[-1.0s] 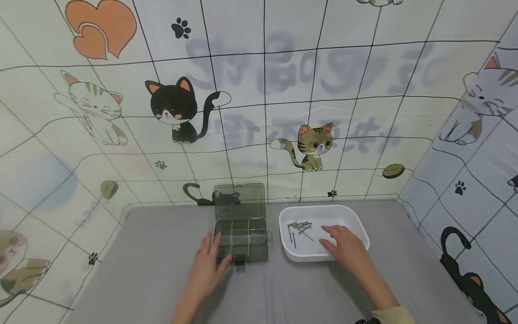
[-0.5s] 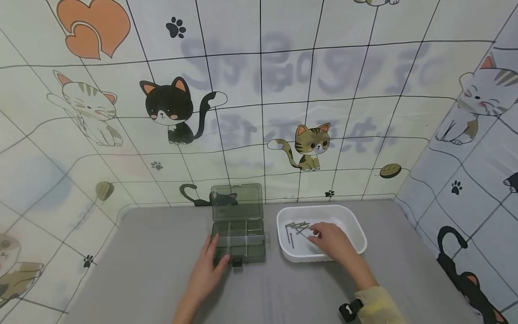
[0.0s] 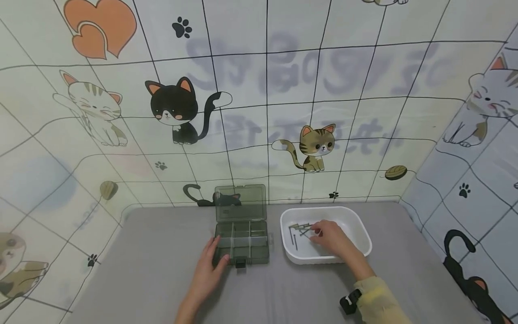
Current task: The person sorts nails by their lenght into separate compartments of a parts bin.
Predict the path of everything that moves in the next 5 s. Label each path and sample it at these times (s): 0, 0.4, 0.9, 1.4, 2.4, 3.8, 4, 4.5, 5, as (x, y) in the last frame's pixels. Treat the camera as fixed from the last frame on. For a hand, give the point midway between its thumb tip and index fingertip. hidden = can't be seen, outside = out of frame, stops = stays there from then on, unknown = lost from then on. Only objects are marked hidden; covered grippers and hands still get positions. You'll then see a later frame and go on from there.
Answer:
thin steel nail: (308, 237) (308, 237) (308, 236) (309, 234) (308, 232) (302, 228) (299, 227) (290, 226) (278, 235)
right hand: (314, 235) (314, 239) (312, 238) (313, 237) (313, 235) (306, 231) (304, 230) (295, 230) (283, 238)

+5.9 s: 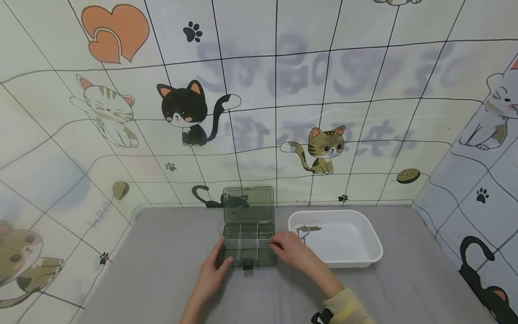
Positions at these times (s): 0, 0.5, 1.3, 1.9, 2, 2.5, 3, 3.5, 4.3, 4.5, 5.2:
right hand: (272, 245) (279, 241) (300, 233) (315, 231) (316, 230) (319, 230) (319, 231) (319, 232) (319, 234) stops

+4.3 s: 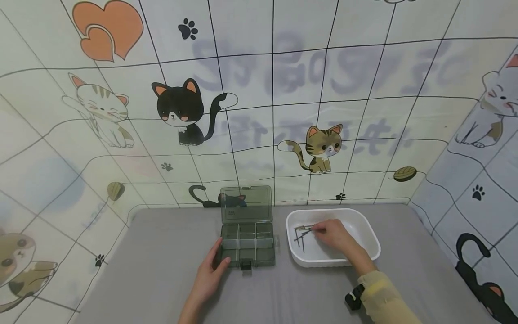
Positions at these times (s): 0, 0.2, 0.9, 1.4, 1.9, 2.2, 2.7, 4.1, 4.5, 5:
thin steel nail: (306, 233) (306, 233) (309, 239) (309, 239) (309, 237) (310, 237) (308, 233) (289, 232) (280, 233) (271, 237)
right hand: (317, 232) (317, 233) (317, 236) (317, 241) (318, 242) (318, 240) (316, 235) (296, 235) (288, 236) (278, 239)

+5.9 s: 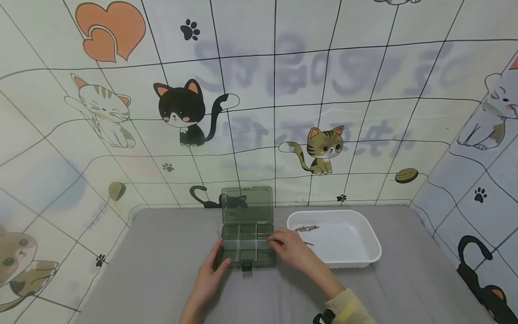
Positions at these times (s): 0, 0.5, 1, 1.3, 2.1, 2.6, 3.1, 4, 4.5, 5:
thin steel nail: (266, 241) (267, 255) stops
thin steel nail: (307, 243) (307, 243) (307, 243) (307, 243) (307, 243) (307, 243) (305, 240) (303, 234) (302, 231) (297, 229)
right hand: (272, 243) (278, 238) (303, 231) (308, 234) (309, 239) (308, 241) (309, 244) (307, 239) (307, 235) (303, 233)

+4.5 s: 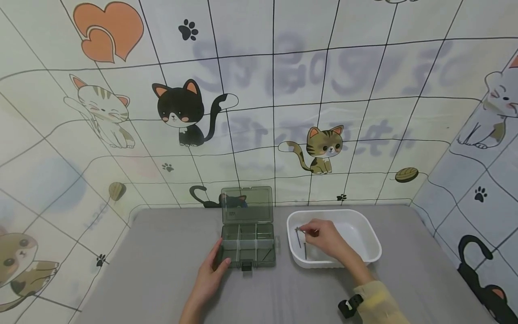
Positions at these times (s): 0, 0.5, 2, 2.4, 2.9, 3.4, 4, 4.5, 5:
thin steel nail: (301, 230) (296, 228) (271, 237) (264, 240) (267, 253) stops
right hand: (306, 235) (302, 233) (278, 240) (271, 244) (273, 240) unknown

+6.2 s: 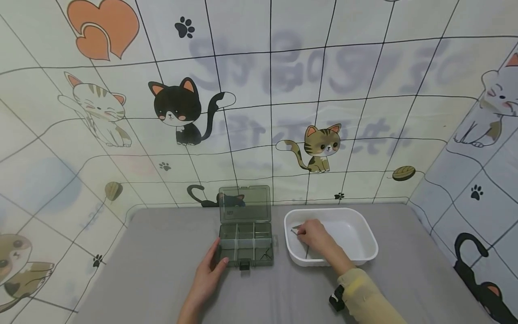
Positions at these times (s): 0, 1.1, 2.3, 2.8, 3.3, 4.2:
thin steel nail: (296, 233) (297, 230) (297, 230) (292, 228) (277, 235) (266, 239)
right hand: (302, 237) (303, 235) (304, 233) (298, 232) (283, 237) (270, 240)

